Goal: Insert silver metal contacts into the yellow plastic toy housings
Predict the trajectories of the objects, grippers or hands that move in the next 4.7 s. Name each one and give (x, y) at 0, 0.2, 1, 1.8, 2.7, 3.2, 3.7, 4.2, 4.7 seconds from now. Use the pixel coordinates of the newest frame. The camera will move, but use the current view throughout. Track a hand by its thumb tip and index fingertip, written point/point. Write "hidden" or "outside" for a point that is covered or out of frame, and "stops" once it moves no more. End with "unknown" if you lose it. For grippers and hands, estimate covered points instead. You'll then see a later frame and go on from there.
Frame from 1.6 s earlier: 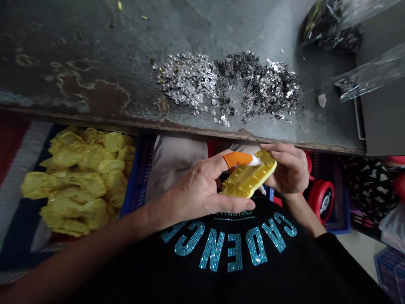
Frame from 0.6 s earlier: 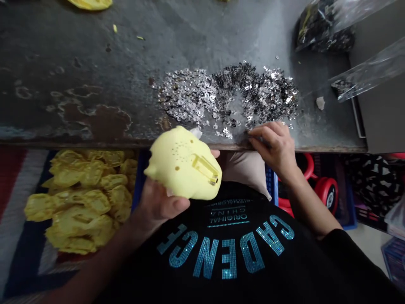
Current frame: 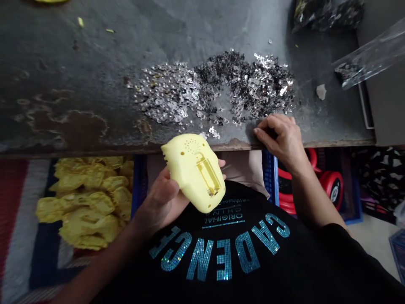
yellow plastic toy housing: (194, 172) (196, 171) (218, 186) (228, 202) (238, 175) (194, 192) (166, 184) (205, 198) (218, 197)
small silver metal contact: hidden hidden (237, 171) (237, 192) hidden hidden hidden hidden hidden
small silver metal contact: hidden hidden hidden hidden hidden hidden hidden (215, 176) (225, 197)
left hand: (166, 176)/(203, 151) (170, 171)/(206, 145) (200, 166)/(239, 164) (212, 181)/(252, 175) (238, 211)/(235, 175) (175, 198)/(198, 165) (134, 186)/(175, 162) (182, 192)/(224, 163) (203, 191)/(231, 177)
right hand: (256, 130)/(261, 136) (266, 131)/(263, 134) (236, 178)/(235, 177) (243, 206)/(235, 198) (238, 182)/(242, 150) (209, 177)/(199, 147) (207, 131)/(216, 142) (207, 183)/(221, 178) (236, 204)/(237, 196)

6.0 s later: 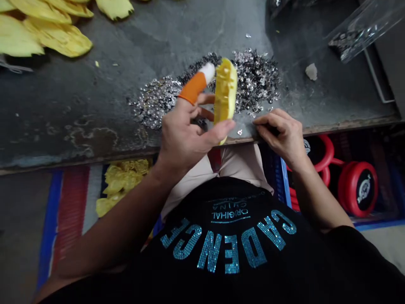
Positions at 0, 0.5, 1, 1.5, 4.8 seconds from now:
yellow plastic toy housing: (225, 97) (175, 152) (201, 178) (204, 184) hidden
small silver metal contact: hidden hidden (206, 164) (206, 174) hidden
left hand: (233, 127)/(210, 83) (165, 158)/(173, 138) (174, 169)/(215, 155) (179, 174)/(219, 163) (2, 131)/(77, 117)
right hand: (259, 126)/(251, 128) (243, 127)/(245, 135) (199, 168)/(217, 165) (203, 169)/(213, 175) (129, 17)/outside

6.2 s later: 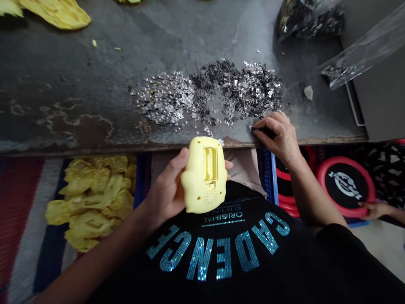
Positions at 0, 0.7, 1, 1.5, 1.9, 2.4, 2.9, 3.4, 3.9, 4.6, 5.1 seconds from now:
yellow plastic toy housing: (204, 175) (204, 193) (205, 194) (212, 192) (214, 195) (218, 196) (222, 197) (223, 197) (219, 196) (229, 187) (226, 186)
small silver metal contact: (251, 127) (219, 160) (217, 160) (221, 163) (223, 166) (228, 168) (238, 171) (235, 169) hidden hidden hidden
left hand: (183, 144)/(221, 153) (201, 152)/(231, 178) (202, 153)/(231, 178) (204, 154)/(236, 167) (204, 157)/(242, 160) (207, 166)/(232, 161) (210, 169)/(237, 159) (222, 175)/(235, 165) (213, 170)/(233, 162) (230, 209)/(233, 170) (191, 202)/(200, 169)
right hand: (255, 130)/(253, 130) (225, 164)/(214, 166) (227, 165)/(208, 165) (233, 171)/(215, 169) (233, 170)/(219, 168) (235, 173)/(227, 174) (242, 171)/(242, 178) (240, 170)/(237, 175) (233, 174)/(226, 163) (239, 171)/(238, 160) (219, 170)/(224, 157)

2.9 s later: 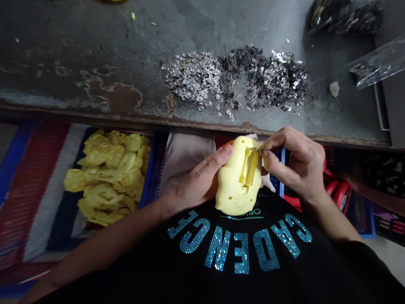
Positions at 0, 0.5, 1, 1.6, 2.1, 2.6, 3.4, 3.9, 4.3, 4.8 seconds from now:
yellow plastic toy housing: (239, 177) (242, 175) (238, 173) (249, 165) (244, 167) (218, 157) (170, 140) (176, 141) (188, 147) (186, 149)
left hand: (236, 143)/(255, 144) (246, 150)/(254, 148) (240, 143)/(253, 145) (249, 186)/(255, 150) (212, 174)/(221, 147) unknown
right hand: (263, 152)/(264, 158) (262, 151)/(259, 155) (255, 153)/(251, 140) (260, 153)/(262, 139) (240, 149)/(244, 139) (226, 116)/(225, 119) (224, 119)/(226, 124) (227, 127)/(231, 134) (229, 126)/(235, 136) (226, 133)/(229, 139)

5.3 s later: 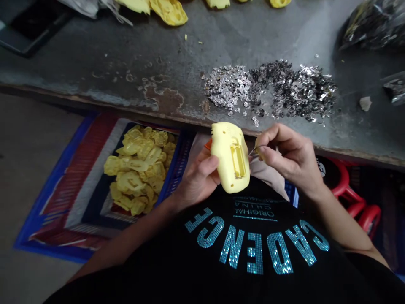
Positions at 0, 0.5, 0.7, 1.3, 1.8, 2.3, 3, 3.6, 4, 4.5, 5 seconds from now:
yellow plastic toy housing: (230, 157) (244, 164) (249, 161) (257, 158) (258, 159) (259, 161) (260, 162) (259, 162) (261, 164) (260, 163) (257, 157)
small silver metal contact: (252, 153) (260, 156) (266, 157) (272, 155) (271, 154) (272, 155) (274, 154) (266, 154) hidden hidden hidden
left hand: (217, 155)/(232, 138) (232, 153)/(254, 142) (237, 151)/(263, 150) (252, 148)/(271, 160) (254, 151)/(269, 155) (257, 150)/(268, 155) (258, 151)/(268, 156) (257, 151)/(265, 150) (257, 158)/(265, 144) (257, 173)/(261, 162) (252, 156)/(253, 146)
right hand: (253, 148)/(258, 151) (263, 156)/(267, 159) (266, 155)/(270, 160) (269, 154)/(270, 156) (273, 156)/(275, 158) (274, 157)/(277, 159) (273, 157)/(278, 159) (268, 156)/(271, 156) (266, 159)/(265, 138) (265, 163)/(273, 136) (264, 151)/(265, 122)

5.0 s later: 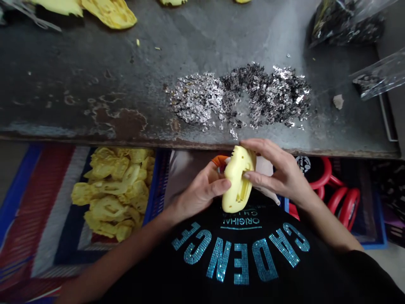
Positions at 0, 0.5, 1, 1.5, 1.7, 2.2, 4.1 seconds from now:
yellow plastic toy housing: (239, 179) (213, 161) (230, 182) (234, 195) (235, 196) (233, 194) hidden
small silver metal contact: hidden (248, 121) (246, 167) (246, 178) (244, 179) (245, 179) hidden
left hand: (232, 182)/(234, 164) (191, 157)/(221, 146) (216, 171)/(247, 163) (215, 183)/(249, 180) (222, 185)/(250, 180) (220, 179)/(250, 176) (100, 162)/(103, 148)
right hand: (246, 169)/(242, 141) (247, 127)/(245, 126) (252, 174)/(248, 173) (252, 185)/(246, 184) (251, 189)/(247, 188) (255, 190)/(243, 187) (181, 54)/(172, 3)

